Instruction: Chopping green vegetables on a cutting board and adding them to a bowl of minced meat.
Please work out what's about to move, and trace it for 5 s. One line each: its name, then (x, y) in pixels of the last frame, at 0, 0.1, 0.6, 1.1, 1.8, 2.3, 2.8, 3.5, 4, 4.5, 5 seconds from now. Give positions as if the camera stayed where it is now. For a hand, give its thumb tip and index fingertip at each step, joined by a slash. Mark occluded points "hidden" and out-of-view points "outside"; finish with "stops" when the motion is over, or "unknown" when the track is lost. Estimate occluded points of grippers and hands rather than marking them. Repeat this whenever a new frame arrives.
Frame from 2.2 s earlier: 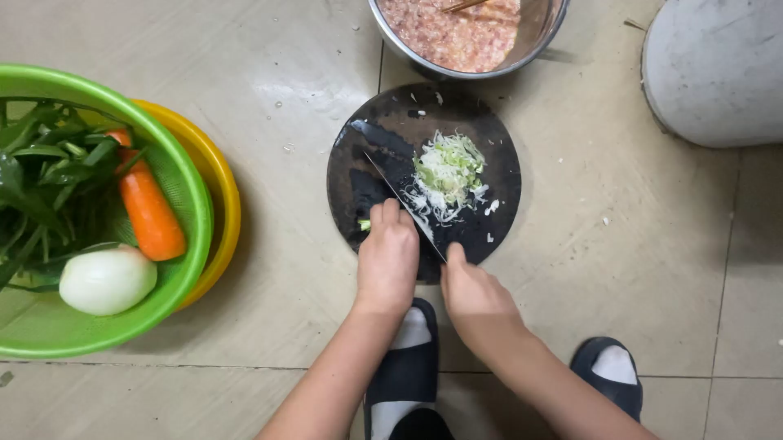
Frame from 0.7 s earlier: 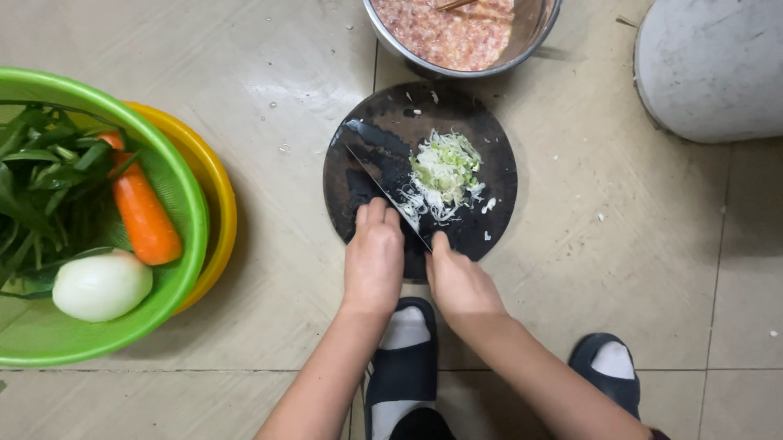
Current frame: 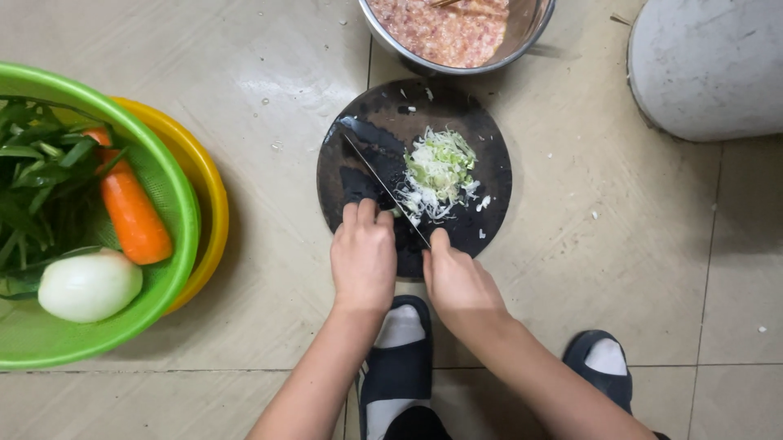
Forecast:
kitchen knife with wooden handle: (401, 209) (404, 215) (402, 214) (395, 204) (395, 210) (395, 215) (395, 215) (379, 202) (378, 203) (374, 206) (375, 213)
left hand: (383, 218)/(385, 222) (382, 217)/(386, 224) (390, 219)/(391, 224) (384, 219)/(388, 225) (375, 216)/(380, 223) (375, 219)/(380, 226) (372, 221)/(379, 227) (367, 221)/(374, 227) (367, 222)/(373, 226) (371, 234)/(369, 230) (370, 237)/(367, 232)
right hand: (431, 255)/(436, 258) (437, 264)/(445, 266) (432, 262)/(439, 259) (423, 252)/(431, 247) (428, 260)/(434, 259) (429, 262)/(435, 256) (426, 261)/(431, 259) (411, 250)/(419, 241) (411, 251)/(420, 243) (409, 254)/(416, 248) (410, 258)/(414, 251)

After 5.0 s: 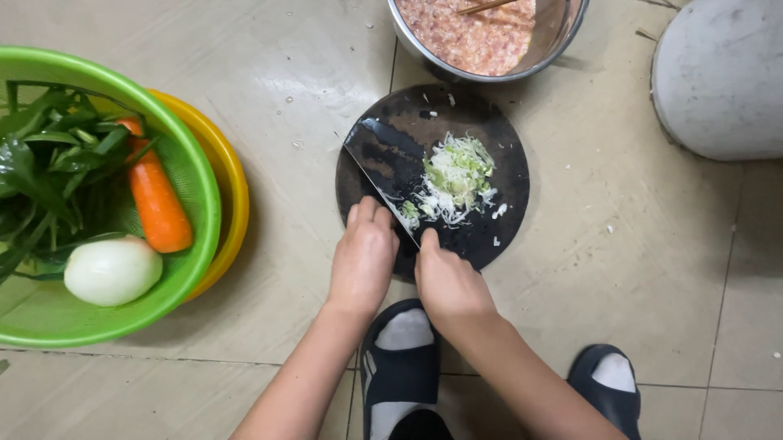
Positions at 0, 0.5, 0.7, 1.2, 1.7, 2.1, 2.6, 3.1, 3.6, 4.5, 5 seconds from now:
green onion stalks: hidden (379, 217) (377, 220) (399, 218) hidden hidden hidden hidden hidden hidden hidden
left hand: (389, 237)/(386, 233) (375, 228)/(379, 215) (376, 236)/(371, 217) (382, 218)/(380, 228) (379, 222)/(379, 231) (379, 225)/(381, 233) (378, 225)/(382, 234) (377, 225)/(381, 233) (371, 224)/(376, 232) stops
right hand: (427, 261)/(431, 254) (420, 250)/(428, 249) (421, 249)/(427, 252) (441, 262)/(447, 261) (431, 259)/(437, 256) (427, 259)/(434, 258) (421, 259)/(428, 258) (418, 258)/(426, 257) (425, 266)/(431, 266) (420, 265)/(427, 261) (420, 272)/(428, 271)

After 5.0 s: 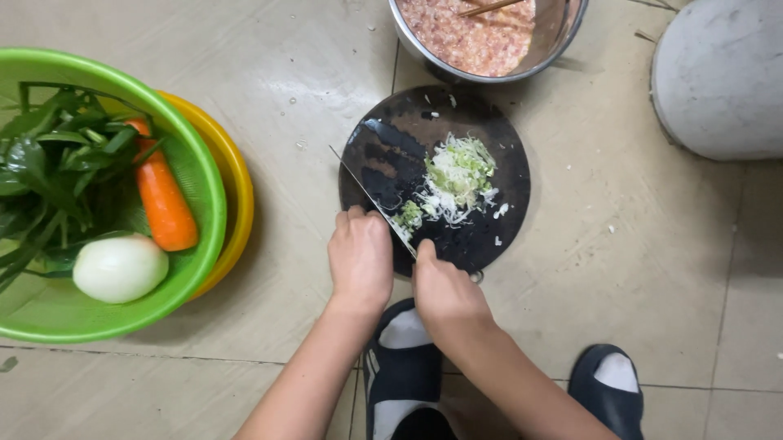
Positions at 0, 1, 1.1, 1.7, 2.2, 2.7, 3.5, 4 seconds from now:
kitchen knife with wooden handle: (389, 221) (435, 214) (406, 231) (457, 232) (546, 272) (530, 261) (512, 255) (520, 237)
pile of chopped green onion: (459, 177) (459, 177) (459, 177) (472, 172) (496, 164) (496, 164) (496, 164) (487, 170)
left hand: (370, 226)/(374, 234) (395, 241)/(411, 210) (371, 240)/(379, 214) (509, 276)/(508, 225) (492, 245)/(491, 181) (400, 173)/(461, 176) (491, 239)/(469, 167) (522, 320)/(520, 254)
right hand: (421, 271)/(428, 271) (449, 262)/(456, 272) (428, 279)/(436, 283) (486, 274)/(507, 249) (566, 312)/(589, 292) (542, 319)/(537, 301) (537, 303)/(533, 259) (540, 267)/(522, 268)

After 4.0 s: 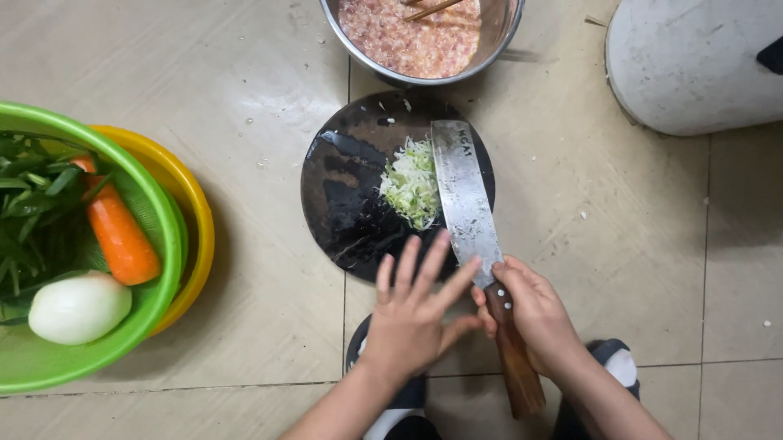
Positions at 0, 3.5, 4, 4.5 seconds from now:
kitchen knife with wooden handle: (477, 240) hidden hidden outside

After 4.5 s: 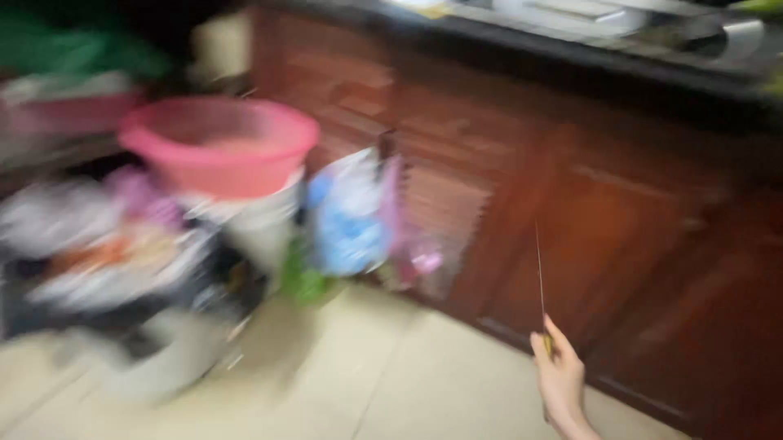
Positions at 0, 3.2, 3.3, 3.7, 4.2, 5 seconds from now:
kitchen knife with wooden handle: (543, 312) hidden outside outside outside outside
right hand: (537, 335)/(547, 315) outside outside outside outside outside

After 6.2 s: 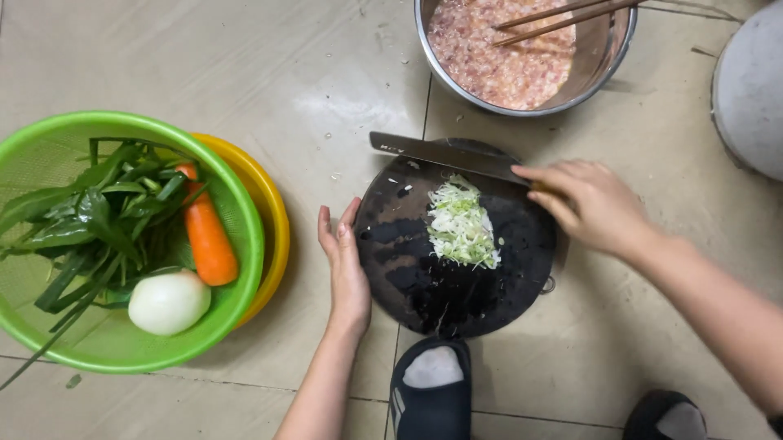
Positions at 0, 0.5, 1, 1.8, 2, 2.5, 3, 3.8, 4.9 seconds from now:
kitchen knife with wooden handle: (489, 167) (528, 199) (469, 296) (478, 257) (475, 253) (481, 249) (473, 257) (460, 268) (492, 253)
left hand: (341, 227)/(359, 202) (333, 231)/(320, 210) (461, 153)/(427, 138) (444, 132)/(400, 116) (443, 125)/(396, 108) (431, 120)/(383, 107) (449, 128)/(397, 110) (441, 131)/(394, 104) (449, 127)/(403, 112)
right hand: (534, 198)/(519, 170) (596, 211)/(566, 194) (483, 348)/(493, 323) (510, 300)/(522, 295) (506, 295)/(519, 290) (517, 294)/(529, 292) (501, 300)/(513, 299) (480, 317)/(492, 311) (518, 294)/(538, 298)

